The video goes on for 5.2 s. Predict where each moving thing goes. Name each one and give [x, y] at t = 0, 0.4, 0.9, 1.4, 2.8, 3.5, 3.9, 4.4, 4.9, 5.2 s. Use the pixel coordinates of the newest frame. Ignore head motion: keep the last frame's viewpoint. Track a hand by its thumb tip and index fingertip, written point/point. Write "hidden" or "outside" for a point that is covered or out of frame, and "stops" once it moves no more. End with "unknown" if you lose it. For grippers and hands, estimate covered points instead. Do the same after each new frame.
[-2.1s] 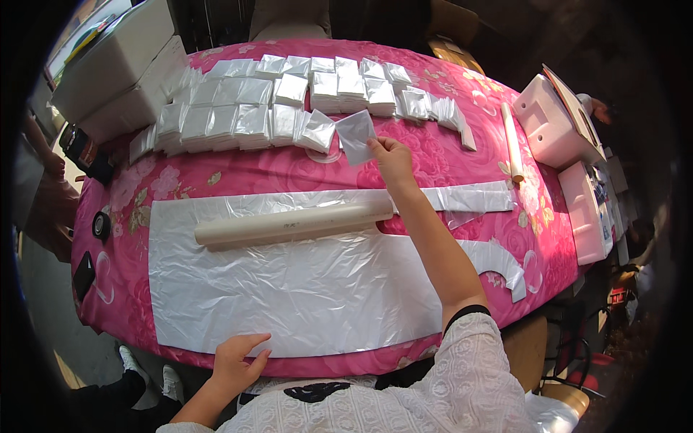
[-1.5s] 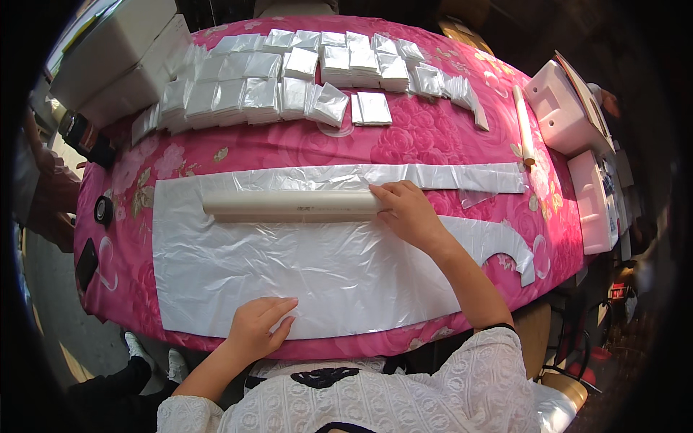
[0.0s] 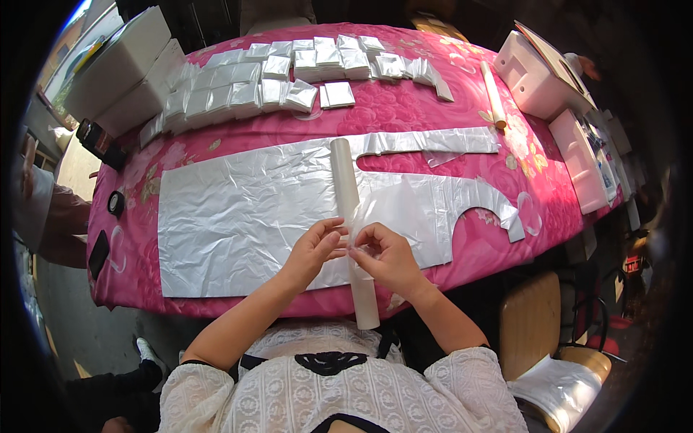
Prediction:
white plastic pipe: [353, 229] [343, 228] [359, 235] [356, 236] [355, 232] [355, 232] [351, 236] [271, 244] [200, 254] [171, 248]
thin white plastic apron: [336, 216] [264, 222] [275, 217] [278, 218] [293, 213] [260, 216] [248, 219] [218, 226] [190, 234] [173, 233]
left hand: [338, 237]/[342, 225] [259, 239]/[266, 242] [259, 236]/[263, 237] [185, 245]/[186, 237] [345, 256]/[336, 219] [361, 258]/[349, 217] [357, 259]/[338, 214] [207, 254]/[190, 219] [197, 316]/[172, 292] [201, 320]/[166, 299]
right hand: [355, 251]/[360, 243] [329, 292]/[328, 274] [351, 302]/[368, 290] [358, 308]/[373, 299] [465, 120]/[460, 112] [169, 248]/[172, 219] [335, 250]/[319, 219] [242, 306]/[228, 287] [193, 262]/[174, 243] [156, 237]/[149, 203]

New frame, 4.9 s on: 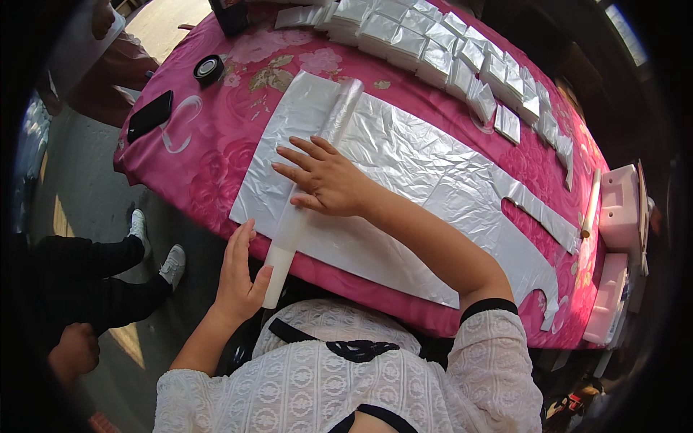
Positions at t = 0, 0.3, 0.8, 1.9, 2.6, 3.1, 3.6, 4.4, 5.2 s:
white plastic pipe: [304, 193] [268, 165] [394, 163] [375, 253] [352, 262] [380, 282] [433, 239] [493, 234] [455, 170]
thin white plastic apron: [303, 162] [277, 147] [418, 134] [396, 242] [401, 240] [445, 222] [440, 218] [424, 231] [418, 239]
left hand: [270, 266]/[247, 222] [259, 262]/[223, 217] [371, 271]/[364, 242] [339, 293]/[345, 305] [310, 304]/[321, 312] [319, 278]/[340, 255] [392, 313]/[416, 271] [388, 318]/[416, 281] [375, 311]/[397, 297]
right hand: [292, 198]/[276, 162] [252, 141]/[270, 99] [410, 114]/[399, 112] [490, 175]/[484, 172] [467, 192]/[465, 200] [501, 185]/[498, 187] [469, 167]/[467, 169] [497, 266]/[505, 241] [454, 220]/[448, 198]

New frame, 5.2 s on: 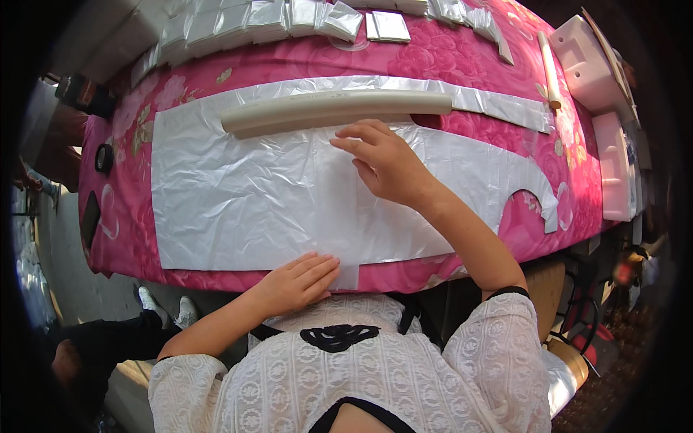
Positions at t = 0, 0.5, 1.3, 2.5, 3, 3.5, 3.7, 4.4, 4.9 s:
thin white plastic apron: [338, 200] [338, 230] [338, 178] [336, 195] [333, 183] [342, 183] [344, 184] [310, 242] [286, 285]
left hand: [327, 292]/[339, 271] [323, 281]/[331, 247] [342, 228]/[336, 180] [323, 226]/[321, 194] [321, 194]/[291, 157] [362, 219]/[331, 158] [366, 222]/[329, 157] [292, 293]/[302, 290] [283, 293]/[288, 280]
right hand: [361, 164]/[336, 145] [357, 230]/[335, 214] [353, 185]/[355, 192] [357, 206]/[355, 204] [348, 183]/[361, 200] [349, 181]/[357, 197] [349, 192]/[361, 197] [281, 218]/[286, 170] [296, 277]/[300, 268]

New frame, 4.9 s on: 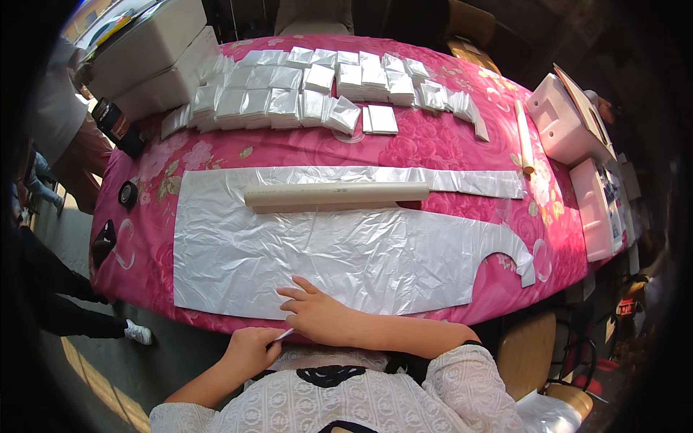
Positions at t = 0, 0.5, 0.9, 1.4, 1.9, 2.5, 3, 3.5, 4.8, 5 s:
white plastic pipe: [337, 195] [337, 195] [322, 197] [361, 266] [379, 269] [386, 268] stops
thin white plastic apron: [285, 334] [383, 121] stops
thin white plastic apron: [325, 244] [325, 244] [325, 244] [325, 244] [356, 246] [330, 254] [299, 243] [308, 245] [294, 227] [291, 234]
left hand: [281, 343]/[286, 332] [301, 301]/[301, 276] [299, 299]/[300, 274] [369, 295]/[358, 241] [384, 287]/[373, 235] [310, 263]/[313, 266] [216, 256]/[218, 254] [364, 277]/[369, 246] [371, 278]/[369, 244] [378, 279]/[379, 245]
right hand: [294, 330]/[297, 322] [391, 123]/[397, 126] [380, 196]/[379, 170] [381, 304]/[382, 277] [508, 247]/[511, 238] [347, 342]/[353, 315] [376, 341]/[393, 338] [378, 342]/[394, 341] [225, 221]/[232, 214] [194, 269]/[197, 240]

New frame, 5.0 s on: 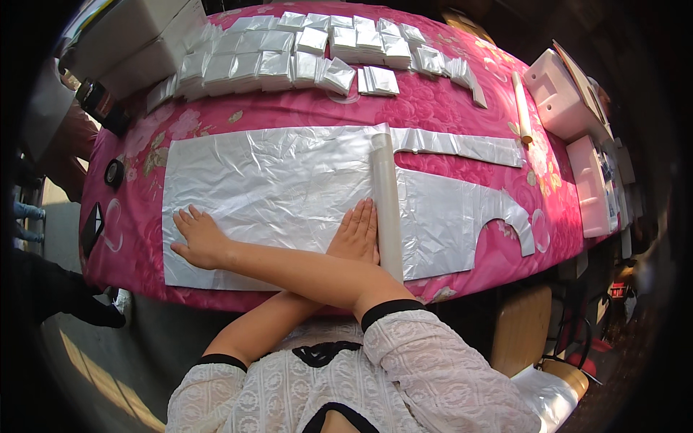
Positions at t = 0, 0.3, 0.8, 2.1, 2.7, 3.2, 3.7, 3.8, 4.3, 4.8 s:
white plastic pipe: [388, 229] [381, 232] [309, 237] [176, 229] [269, 241] [268, 287] [264, 309] [254, 323] [289, 244] [304, 221]
thin white plastic apron: [279, 200] [271, 208] [249, 209] [181, 199] [277, 213] [283, 251] [316, 217] [342, 198] [316, 209] [312, 201]
left hand: [373, 243]/[372, 207] [372, 248]/[366, 204] [205, 251]/[188, 210] [187, 326]/[221, 287] [256, 283]/[274, 282] [247, 328]/[275, 331] [236, 353]/[257, 351] [226, 363]/[244, 359] [261, 260]/[262, 229] [328, 312]/[322, 260]
right hand: [180, 245]/[182, 214] [334, 245]/[319, 220] [262, 322]/[240, 299] [158, 182]/[162, 169] [261, 182]/[274, 174] [309, 172]/[311, 180] [361, 144]/[362, 149] [385, 132]/[384, 136] [339, 137]/[341, 142] [327, 130]/[331, 125]

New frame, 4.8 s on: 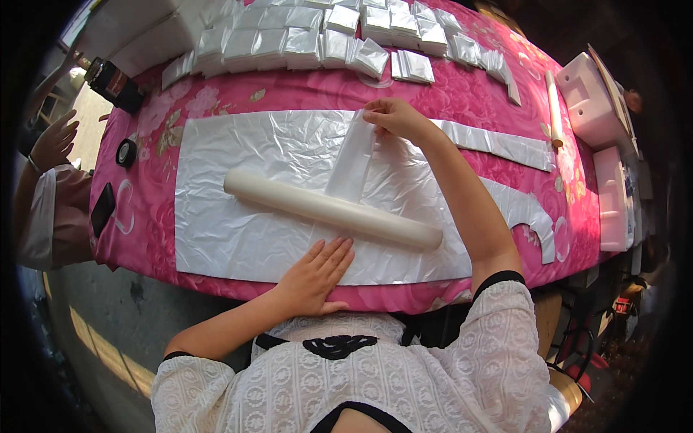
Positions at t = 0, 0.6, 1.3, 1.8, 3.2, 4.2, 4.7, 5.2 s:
white plastic pipe: [334, 210] [413, 157] [334, 181] [334, 139] stops
thin white plastic apron: [343, 189] [339, 204] [340, 213] [338, 219] [341, 238] [342, 203] [342, 195] [343, 193]
left hand: [348, 306]/[348, 252] [352, 306]/[353, 252] [342, 306]/[357, 268] [321, 308]/[338, 290] [321, 264]/[336, 243] [358, 259]/[340, 212] [340, 243]/[337, 202] [327, 229]/[337, 200]
right hand: [364, 116]/[368, 111] [430, 191]/[430, 160] [368, 186]/[350, 163] [363, 190]/[344, 167] [361, 258]/[346, 243] [353, 214]/[356, 222] [351, 227]/[345, 195] [361, 198]/[344, 179]

